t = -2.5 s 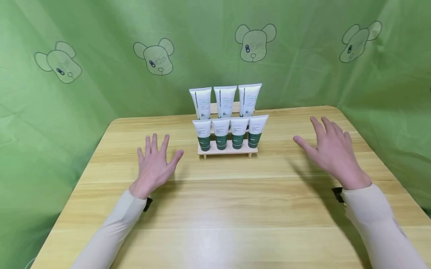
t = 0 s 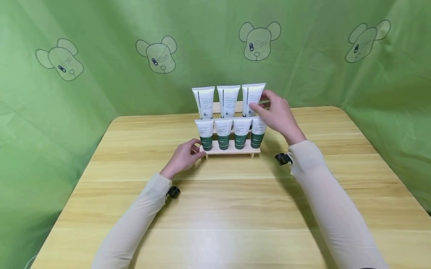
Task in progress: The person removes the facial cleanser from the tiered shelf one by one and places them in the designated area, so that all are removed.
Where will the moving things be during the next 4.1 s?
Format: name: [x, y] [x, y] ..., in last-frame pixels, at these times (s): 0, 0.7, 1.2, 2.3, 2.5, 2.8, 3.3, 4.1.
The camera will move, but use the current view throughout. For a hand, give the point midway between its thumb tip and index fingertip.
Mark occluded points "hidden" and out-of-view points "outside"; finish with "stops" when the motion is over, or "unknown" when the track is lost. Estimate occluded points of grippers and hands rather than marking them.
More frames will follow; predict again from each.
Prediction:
large white tube with green cap: [251, 106] [256, 103] [272, 105] [275, 121] [274, 123] [272, 129] [270, 135] [269, 143]
right hand: [263, 100] [269, 98] [285, 99] [289, 111] [287, 114] [285, 118] [281, 124] [279, 133]

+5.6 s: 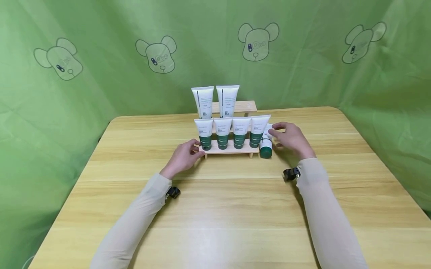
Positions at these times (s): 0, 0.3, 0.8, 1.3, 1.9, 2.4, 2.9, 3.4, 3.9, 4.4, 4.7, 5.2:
large white tube with green cap: [227, 107] [227, 107] [227, 107] [227, 107] [226, 107] [226, 107] [230, 109] [239, 107] [251, 106] [261, 108] [270, 106] [282, 108]
right hand: [280, 128] [284, 119] [286, 103] [262, 92] [246, 96] [242, 98] [246, 99] [256, 97] [270, 96] [281, 97] [288, 96] [301, 96]

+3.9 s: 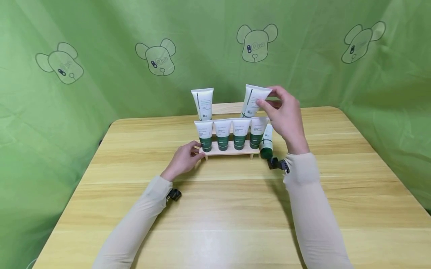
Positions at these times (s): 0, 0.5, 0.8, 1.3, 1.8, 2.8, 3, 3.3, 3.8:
large white tube with green cap: [251, 107] [261, 108] [269, 106] [282, 109] [285, 117] [281, 133] [279, 139] [279, 142] [275, 143]
right hand: [270, 97] [280, 98] [288, 96] [301, 96] [305, 103] [296, 122] [294, 126] [293, 129] [287, 133]

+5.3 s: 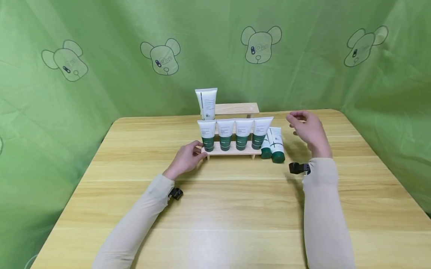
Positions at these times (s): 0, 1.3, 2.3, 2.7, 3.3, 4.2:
large white tube with green cap: [207, 111] [207, 111] [210, 110] [209, 110] [213, 111] [247, 106]
right hand: [297, 115] [248, 100] [223, 96] [223, 94] [226, 97] [262, 94]

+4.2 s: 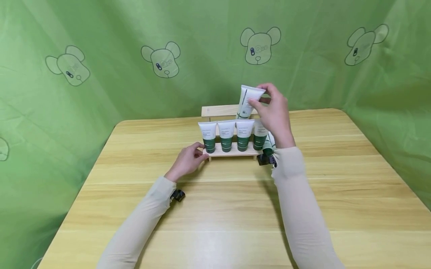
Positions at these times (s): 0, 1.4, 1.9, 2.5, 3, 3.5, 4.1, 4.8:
large white tube with green cap: [247, 107] [292, 113] [300, 125] [296, 137] [291, 147] stops
right hand: [262, 95] [315, 98] [320, 108] [312, 121] [304, 131] [304, 138] [303, 135] [312, 106]

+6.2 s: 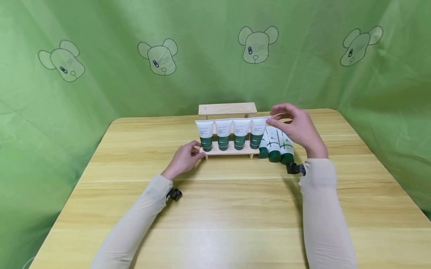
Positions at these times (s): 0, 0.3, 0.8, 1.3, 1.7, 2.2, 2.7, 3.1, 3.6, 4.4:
small white and green tube: [258, 133] [258, 133] [258, 132] [260, 132] [272, 129] [292, 127] [307, 130] [305, 138] [303, 143] [300, 147]
right hand: [279, 116] [275, 118] [273, 121] [275, 121] [289, 116] [313, 115] [329, 119] [323, 126] [319, 130] [313, 135]

